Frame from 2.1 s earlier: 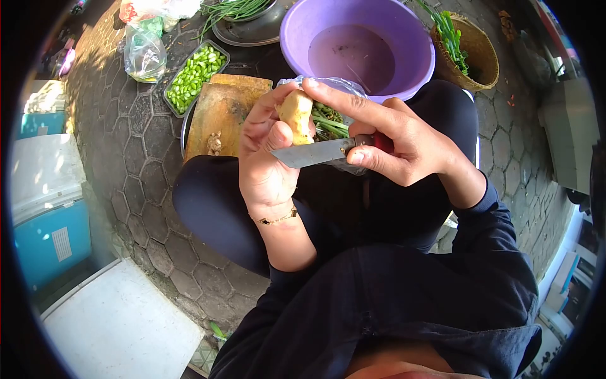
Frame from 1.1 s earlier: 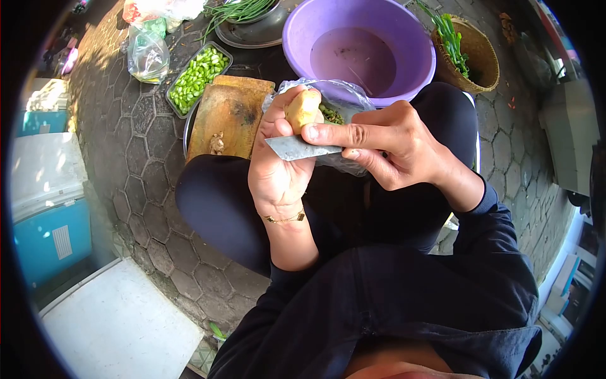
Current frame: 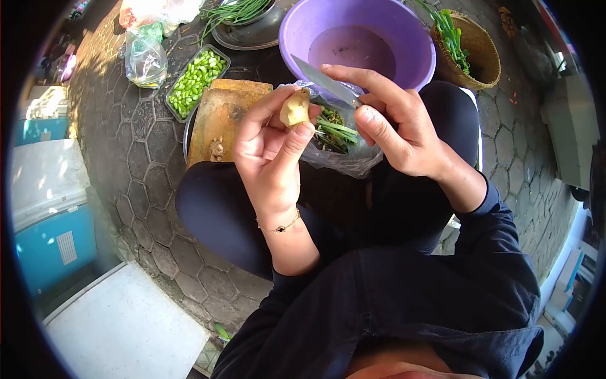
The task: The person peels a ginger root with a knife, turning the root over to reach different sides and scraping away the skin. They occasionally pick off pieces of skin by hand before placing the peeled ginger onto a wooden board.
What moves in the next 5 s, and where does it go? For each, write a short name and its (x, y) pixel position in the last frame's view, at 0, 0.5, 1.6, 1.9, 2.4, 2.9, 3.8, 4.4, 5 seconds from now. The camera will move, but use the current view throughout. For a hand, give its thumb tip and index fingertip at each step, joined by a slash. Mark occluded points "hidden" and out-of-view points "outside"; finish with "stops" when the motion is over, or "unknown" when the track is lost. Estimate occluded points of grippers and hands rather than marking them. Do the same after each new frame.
partly peeled yellow ginger root: (295, 108) (300, 101) (292, 112) (302, 110) (312, 107) (300, 100) (292, 97) (288, 102) (282, 113)
small knife with red handle: (339, 91) (324, 125) (337, 89) (344, 87) (363, 79) (344, 92) (321, 103) (320, 125) (320, 115)
left hand: (306, 124)/(285, 84) (315, 123)/(285, 104) (258, 115)/(277, 80) (276, 108)/(284, 78) (303, 117)/(302, 88) (274, 102)/(295, 89) (292, 106)/(278, 81) (290, 117)/(267, 87) (293, 117)/(271, 94)
right hand: (355, 108)/(335, 71) (345, 140)/(319, 83) (355, 105)/(328, 57) (373, 94)/(324, 63) (368, 104)/(328, 57) (356, 105)/(316, 72) (336, 119)/(308, 60) (336, 139)/(310, 67) (334, 130)/(308, 74)

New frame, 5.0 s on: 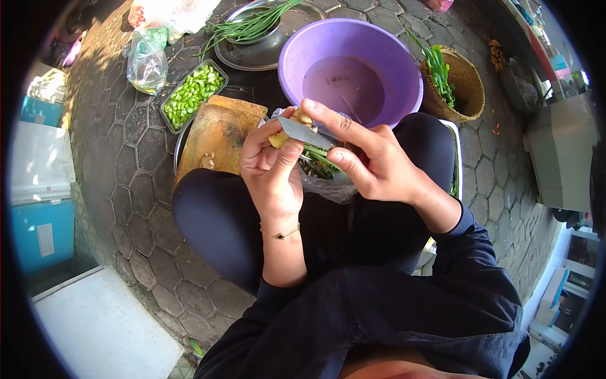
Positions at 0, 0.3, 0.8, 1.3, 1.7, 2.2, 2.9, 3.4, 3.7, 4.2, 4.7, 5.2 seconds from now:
partly peeled yellow ginger root: (284, 135) (283, 137) (278, 130) (288, 134) (293, 143) (285, 135) (294, 141) (288, 130) (282, 121) (294, 131) (303, 140) (292, 130)
small knife with red handle: (319, 140) (319, 137) (335, 128) (325, 138) (325, 138) (338, 126) (324, 132) (335, 125) (337, 119) (323, 138) (321, 134) (341, 119)
left hand: (294, 140)/(277, 116) (298, 140)/(283, 119) (263, 128)/(266, 112) (297, 144)/(275, 120) (307, 153)/(282, 128) (289, 143)/(265, 120) (308, 151)/(280, 128) (266, 127)/(266, 103) (268, 133)/(263, 109) (306, 143)/(279, 131) (318, 147)/(296, 145) (306, 144)/(269, 140)
right hand: (331, 155)/(312, 103) (329, 147)/(312, 101) (343, 145)/(323, 109) (342, 147)/(324, 89) (340, 149)/(316, 106) (349, 139)/(331, 86) (343, 140)/(317, 103) (348, 138)/(324, 114) (347, 134)/(342, 118) (335, 153)/(323, 90) (332, 146)/(315, 103) (346, 118)/(330, 81)

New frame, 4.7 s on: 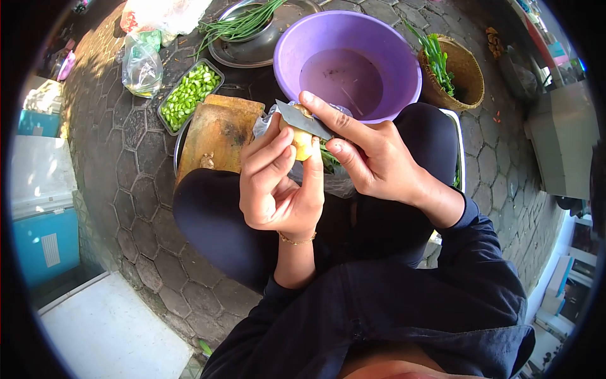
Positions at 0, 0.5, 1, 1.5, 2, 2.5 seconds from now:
partly peeled yellow ginger root: (299, 135) (287, 126) (282, 121) (298, 132) (294, 128) (300, 135)
small knife with red handle: (317, 129) (338, 112) (328, 117) (319, 127) (340, 98) (320, 131)
left hand: (315, 142)/(292, 142) (303, 139)/(264, 137) (287, 136)/(257, 135) (315, 141)/(287, 142) (306, 139)/(278, 141) (317, 138)/(300, 146)
right hand: (329, 140)/(310, 97) (343, 111)/(325, 74) (338, 133)/(316, 91) (330, 138)/(311, 84) (343, 112)/(327, 67) (334, 141)/(311, 93)

